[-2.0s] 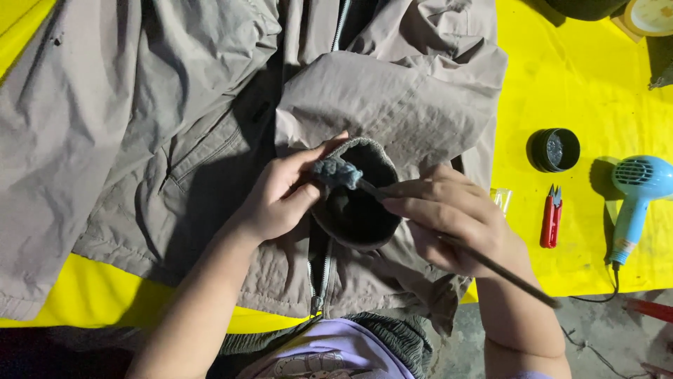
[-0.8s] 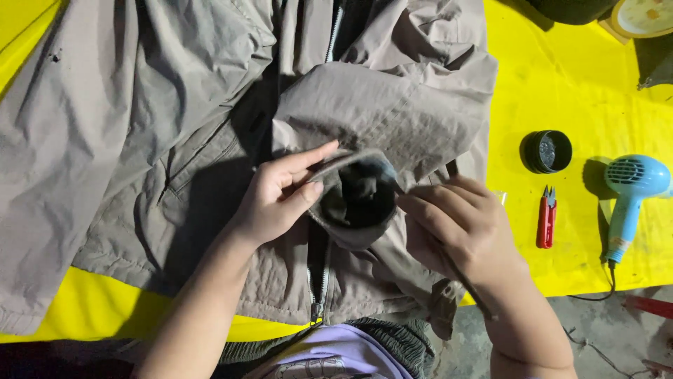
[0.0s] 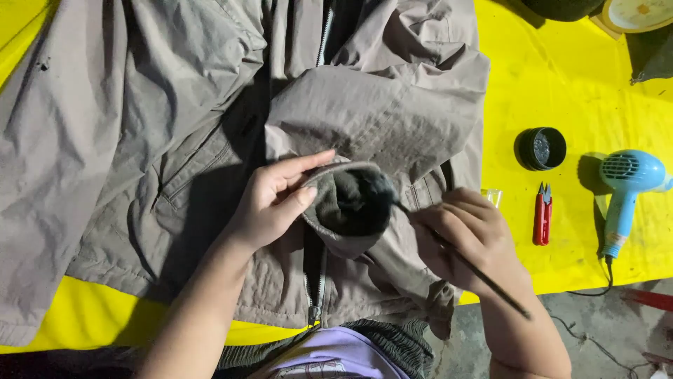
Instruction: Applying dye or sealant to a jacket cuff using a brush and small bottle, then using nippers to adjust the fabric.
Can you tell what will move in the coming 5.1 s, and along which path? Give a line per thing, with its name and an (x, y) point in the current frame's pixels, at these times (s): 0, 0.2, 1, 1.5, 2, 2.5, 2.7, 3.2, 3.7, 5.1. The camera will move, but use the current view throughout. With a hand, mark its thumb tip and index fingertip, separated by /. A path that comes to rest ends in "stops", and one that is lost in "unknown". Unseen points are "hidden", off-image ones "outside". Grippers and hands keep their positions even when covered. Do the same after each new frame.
gray-beige zippered jacket: (280, 166) (278, 167) (278, 165) (278, 167) (275, 168) (276, 170) (275, 168) (286, 166) (316, 160) (316, 163)
long stick brush with gray swab tip: (447, 245) (482, 234) (428, 240) (446, 237) (473, 229) (455, 262) (486, 238) (540, 283) (623, 229) (535, 174)
small clear bottle with white spray top: (491, 199) (491, 199) (491, 199) (491, 199) (491, 199) (491, 199) (491, 199) (491, 199) (491, 199) (511, 232)
left hand: (316, 189)/(335, 153) (319, 189)/(337, 153) (319, 191)/(337, 155) (325, 196)/(343, 162) (320, 186)/(342, 164) (312, 181)/(325, 179) (315, 185)/(328, 182) (321, 187)/(331, 184) (318, 196)/(346, 176) (335, 186)/(338, 168)
right hand: (417, 224)/(408, 221) (435, 233)/(404, 233) (395, 223)/(387, 211) (407, 230)/(404, 223) (432, 220)/(406, 218) (415, 260)/(406, 271) (439, 245)/(431, 243) (497, 268)/(490, 257) (623, 221)/(623, 205) (514, 255)/(524, 246)

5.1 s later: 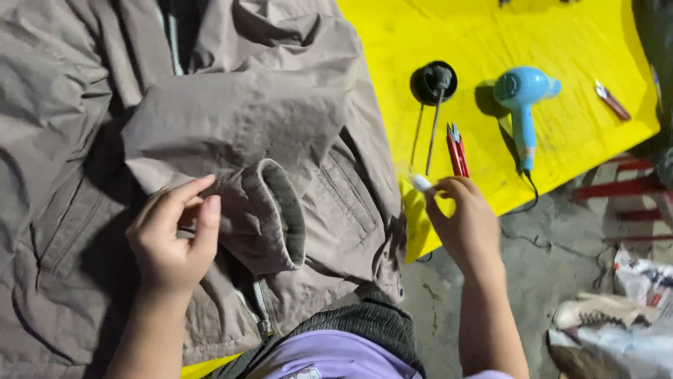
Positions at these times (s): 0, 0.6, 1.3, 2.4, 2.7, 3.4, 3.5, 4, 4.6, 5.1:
gray-beige zippered jacket: (184, 179) (154, 182) (131, 201) (146, 205) (144, 203) (122, 206) (122, 206) (116, 208) (129, 208) (135, 209)
small clear bottle with white spray top: (417, 181) (328, 214) (295, 200) (241, 189) (273, 185) (278, 264) (268, 271) (289, 247) (314, 217) (294, 183)
left hand: (215, 196)/(213, 177) (280, 232)/(234, 153) (207, 204)/(223, 174) (207, 176)/(222, 193) (201, 175)/(218, 188) (192, 215)/(215, 183) (188, 225)/(215, 184) (171, 218)/(215, 186) (186, 216)/(214, 177) (214, 201)/(210, 175)
right hand: (428, 201)/(435, 189) (350, 223)/(335, 198) (288, 210)/(262, 183) (207, 199)/(245, 182) (242, 196)/(273, 185) (250, 278)/(280, 258) (237, 287)/(271, 265) (188, 228)/(217, 215) (278, 255)/(291, 199) (255, 202)/(251, 168)

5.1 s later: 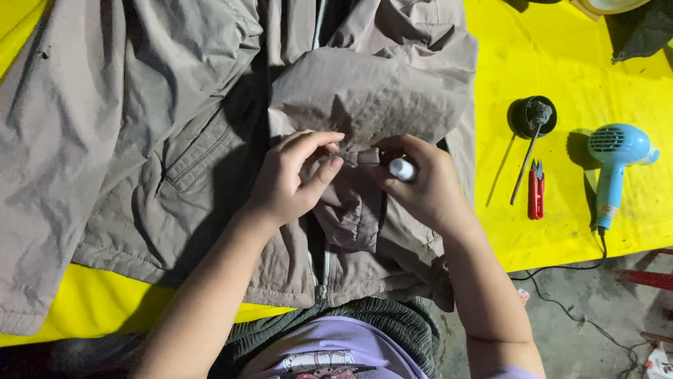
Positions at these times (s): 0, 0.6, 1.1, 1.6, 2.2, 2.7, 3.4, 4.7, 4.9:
gray-beige zippered jacket: (277, 151) (282, 149) (294, 146) (304, 142) (295, 144) (285, 145) (278, 145) (287, 139) (293, 137)
small clear bottle with white spray top: (403, 169) (473, 148) (470, 135) (469, 141) (463, 150) (465, 152) (353, 208) (519, 170) (533, 155)
left hand: (343, 162)/(344, 140) (325, 142)/(305, 149) (318, 164)/(321, 162) (398, 248)/(384, 260) (349, 158)/(332, 122) (344, 161)/(312, 125) (336, 157)/(310, 127) (326, 127)/(314, 135) (331, 119)/(335, 129)
right hand: (368, 175)/(374, 145) (436, 138)/(440, 121) (450, 120)/(450, 99) (449, 131)/(448, 114) (428, 142)/(449, 107) (429, 146)/(443, 117) (335, 204)/(345, 195) (498, 150)/(486, 151) (521, 143)/(515, 152)

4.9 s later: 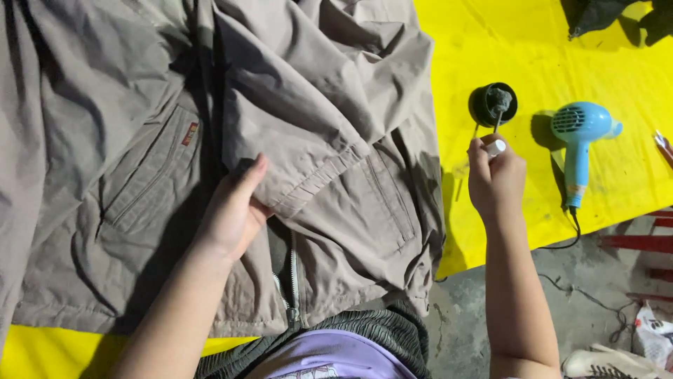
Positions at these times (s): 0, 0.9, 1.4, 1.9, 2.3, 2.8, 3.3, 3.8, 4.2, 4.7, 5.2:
long stick brush with gray swab tip: (495, 132) (495, 132) (529, 140) (595, 83) (565, 90) (371, 214) (397, 214) (361, 200) (240, 219) (256, 218) (244, 235)
small clear bottle with white spray top: (492, 151) (484, 125) stops
left hand: (268, 145)/(281, 150) (266, 152)/(280, 154) (265, 152)/(280, 149) (264, 162)/(279, 149) (265, 162)/(277, 145) (271, 141)/(276, 160) (260, 153)/(258, 161) (273, 194)/(264, 229) (248, 219)/(259, 222) (281, 214)/(290, 180) (266, 227)/(277, 199)
right hand: (478, 140)/(474, 148) (513, 148)/(519, 129) (526, 139)/(525, 129) (577, 99)/(578, 88) (588, 84)/(571, 82) (396, 208)/(371, 206) (412, 210)/(390, 204) (391, 223)/(376, 211) (318, 278)/(282, 248) (349, 148)/(354, 154) (358, 142)/(356, 152)

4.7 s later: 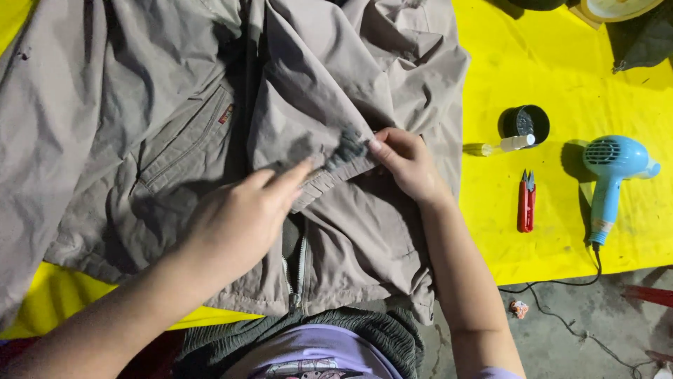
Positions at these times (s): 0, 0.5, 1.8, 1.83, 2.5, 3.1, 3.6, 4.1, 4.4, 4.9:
gray-beige zippered jacket: (261, 156) (260, 158) (262, 160) (262, 160) (261, 159) (262, 160) (262, 158) (274, 155) (302, 151) (301, 154)
long stick brush with gray swab tip: (273, 195) (260, 211) (219, 232) (231, 229) (226, 232) (303, 190) (230, 223) (501, 186) (559, 213) (546, 168)
left hand: (297, 195)/(311, 165) (281, 207)/(295, 182) (258, 229)/(259, 264) (270, 227)/(271, 261) (253, 229)/(261, 247) (331, 176)/(335, 187) (248, 216)/(257, 242) (506, 184)/(505, 184) (558, 215)/(555, 208) (552, 161)/(537, 150)
right hand: (371, 145)/(376, 152) (380, 141)/(377, 151) (376, 143)/(363, 137) (376, 143)/(363, 137) (371, 149)/(357, 146) (379, 145)/(363, 142) (373, 145)/(361, 137) (383, 138)/(366, 132) (391, 143)/(371, 140) (384, 144)/(364, 141)

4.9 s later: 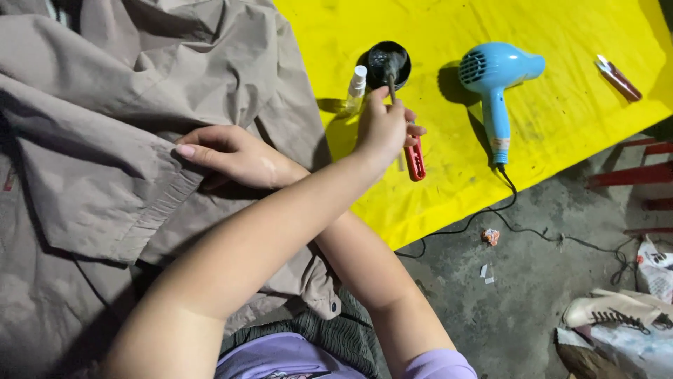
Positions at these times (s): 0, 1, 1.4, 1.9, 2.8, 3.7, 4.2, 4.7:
gray-beige zippered jacket: (137, 184) (66, 201) (38, 211) (37, 211) (30, 206) (8, 211) (8, 217) (13, 213)
long stick brush with gray swab tip: (394, 111) (371, 119) stops
small clear bottle with white spray top: (356, 88) (356, 88) (356, 88) (356, 88) (326, 151) (169, 179) (160, 205) (121, 229)
left hand: (397, 100)/(388, 91) (297, 201)/(311, 182) (92, 249)/(78, 299) (77, 161)/(69, 199) (75, 178)/(98, 166) (54, 175)/(95, 164) (40, 166)/(98, 166) (56, 166)/(108, 169)
right hand: (179, 152)/(173, 152) (174, 162)/(175, 149) (178, 154)/(173, 157) (194, 135)/(185, 124) (301, 162)/(295, 149) (95, 184)/(114, 177) (95, 234)/(89, 209) (41, 263)/(89, 233)

